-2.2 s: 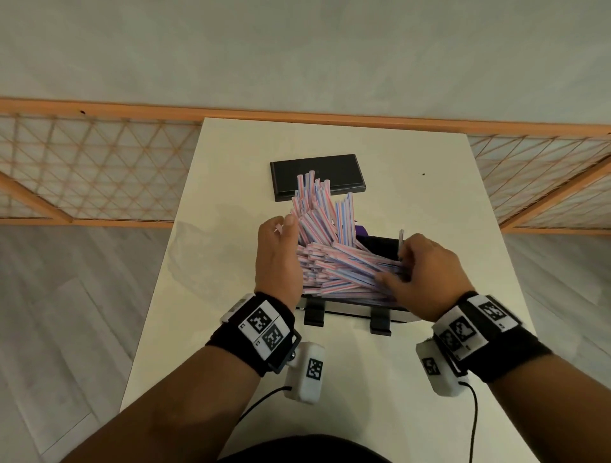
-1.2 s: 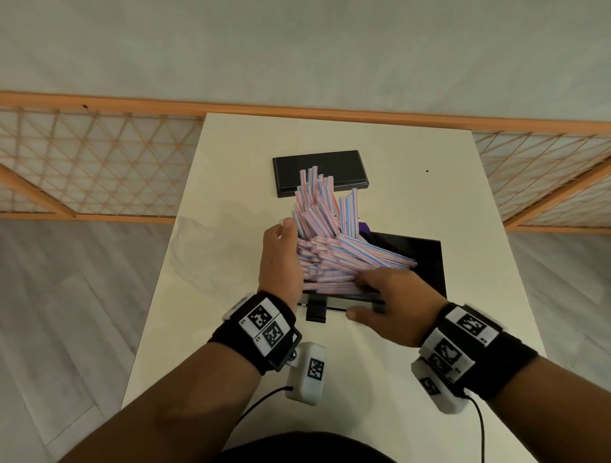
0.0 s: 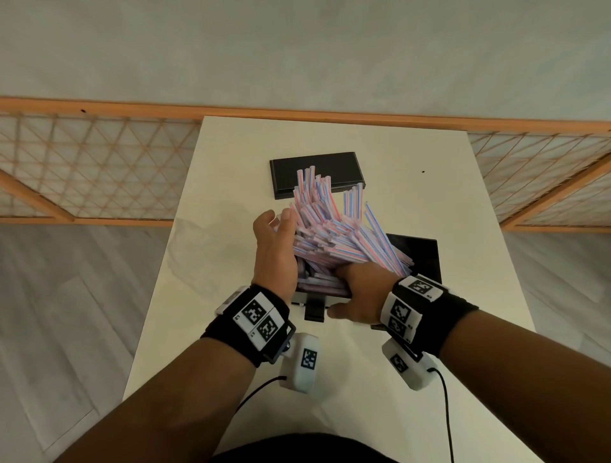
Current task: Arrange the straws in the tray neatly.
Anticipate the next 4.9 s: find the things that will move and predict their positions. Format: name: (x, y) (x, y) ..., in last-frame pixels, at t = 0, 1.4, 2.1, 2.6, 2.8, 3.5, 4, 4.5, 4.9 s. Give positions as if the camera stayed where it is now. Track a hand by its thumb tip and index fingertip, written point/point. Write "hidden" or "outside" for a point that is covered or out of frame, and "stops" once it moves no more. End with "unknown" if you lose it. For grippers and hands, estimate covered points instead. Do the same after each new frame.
left hand: (290, 203)/(277, 211) (299, 218)/(289, 227) (288, 207)/(277, 219) (285, 215)/(276, 221) (288, 214)/(279, 218) (285, 217)/(285, 220) (285, 218)/(275, 223) (285, 216)/(281, 228) (284, 212)/(281, 224)
right hand: (325, 312)/(332, 283) (317, 320)/(316, 285) (352, 302)/(371, 281) (323, 309)/(335, 268) (315, 308)/(330, 268) (302, 302)/(322, 269) (313, 307)/(331, 275) (350, 300)/(361, 275) (317, 291)/(341, 278)

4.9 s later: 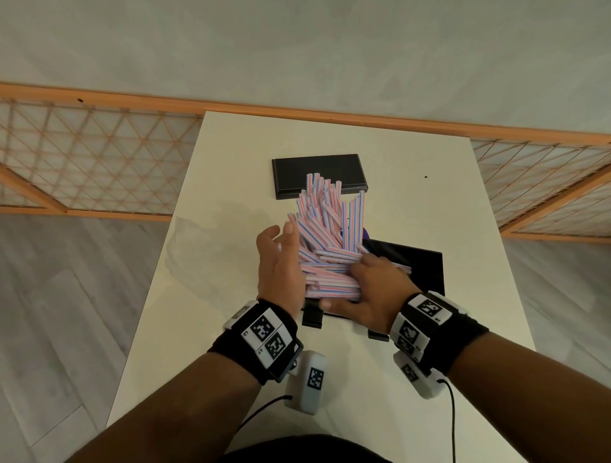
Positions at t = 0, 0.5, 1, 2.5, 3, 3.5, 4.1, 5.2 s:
bunch of pink and blue striped straws: (331, 250) (331, 250) (333, 250) (333, 245) (332, 244) (337, 257) (339, 257) (346, 262)
left hand: (290, 216)/(284, 227) (300, 226)/(273, 216) (289, 235)/(295, 246) (299, 220)/(308, 216) (307, 224)/(292, 231) (329, 249)/(312, 242) (320, 243)/(310, 253) (357, 231)/(328, 204)
right hand: (321, 298)/(343, 283) (308, 301)/(337, 266) (321, 312)/(335, 271) (305, 309)/(318, 264) (306, 310)/(328, 274) (359, 329)/(369, 303) (335, 336)/(336, 293) (369, 296)/(369, 269)

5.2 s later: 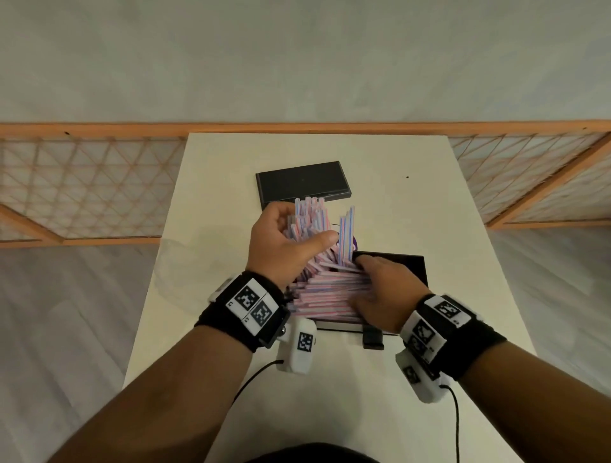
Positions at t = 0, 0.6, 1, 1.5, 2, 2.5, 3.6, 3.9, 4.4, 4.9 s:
bunch of pink and blue striped straws: (327, 267) (328, 266) (312, 265) (310, 273) (306, 269) (312, 276) (309, 273) (308, 273) (304, 274) (312, 277)
left hand: (334, 237)/(304, 213) (353, 248)/(342, 220) (302, 228)/(282, 220) (266, 210)/(270, 224) (244, 219)/(264, 224) (275, 233)/(277, 239) (259, 234)/(263, 249) (258, 238)/(278, 241) (262, 237)/(272, 254) (298, 256)/(287, 257)
right hand: (353, 299)/(352, 272) (317, 294)/(333, 250) (316, 286)/(327, 246) (330, 295)/(345, 277) (302, 311)/(322, 271) (326, 331)/(352, 286) (316, 305)/(340, 279) (313, 300)/(333, 275) (314, 309)/(331, 289) (331, 302)/(351, 275)

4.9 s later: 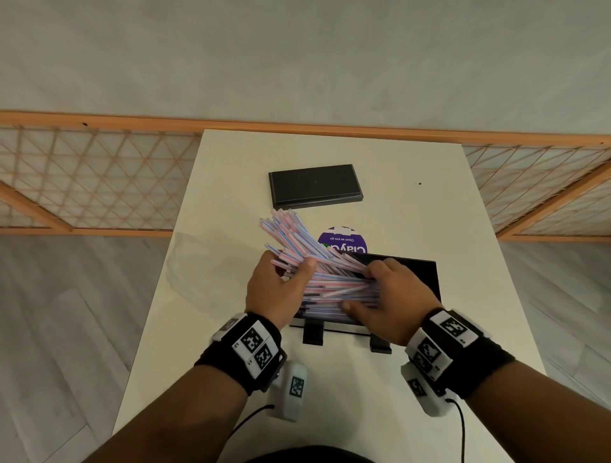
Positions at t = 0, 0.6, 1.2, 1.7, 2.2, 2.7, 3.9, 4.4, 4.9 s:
bunch of pink and blue striped straws: (325, 279) (324, 278) (332, 286) (332, 299) (343, 282) (327, 276) (335, 268) (327, 266) (321, 270)
left hand: (312, 257)/(300, 257) (286, 241)/(282, 264) (318, 240)/(309, 246) (358, 230)/(347, 234) (360, 229)/(363, 243) (325, 254)/(299, 237) (329, 238)/(323, 233) (313, 228)/(303, 223) (293, 211)/(278, 213)
right hand: (343, 304)/(363, 278) (344, 296)/(357, 273) (329, 291)/(346, 256) (328, 257)/(330, 268) (341, 284)/(355, 296) (341, 311)/(364, 272) (325, 289)/(346, 258) (320, 288)/(339, 252) (324, 280)/(339, 259)

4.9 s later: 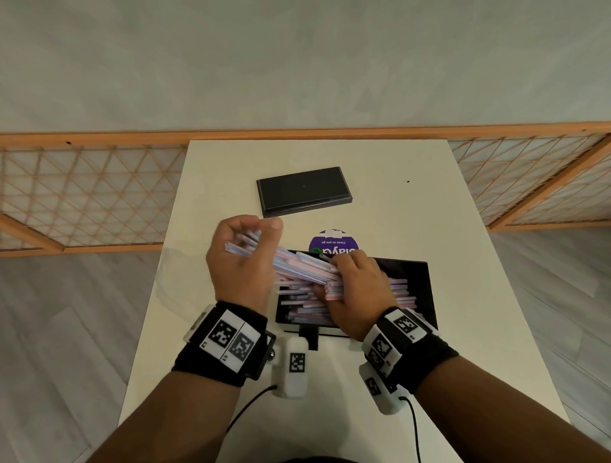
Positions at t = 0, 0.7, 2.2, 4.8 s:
bunch of pink and blue striped straws: (310, 277) (315, 283) (317, 295) (383, 289)
left hand: (276, 220)/(262, 222) (286, 237)/(286, 244) (291, 260)/(287, 275) (357, 249)/(342, 250)
right hand: (315, 287)/(329, 264) (300, 297)/(325, 274) (309, 326)/(332, 275) (341, 280)/(348, 266)

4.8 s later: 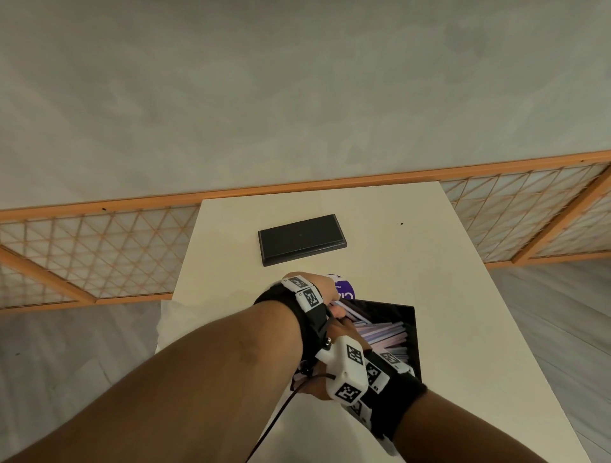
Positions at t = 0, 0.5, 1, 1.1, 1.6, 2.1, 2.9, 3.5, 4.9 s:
bunch of pink and blue striped straws: (368, 334) (348, 337) (325, 341) (325, 340) (313, 340) (300, 338) (314, 335) (307, 338) (305, 337)

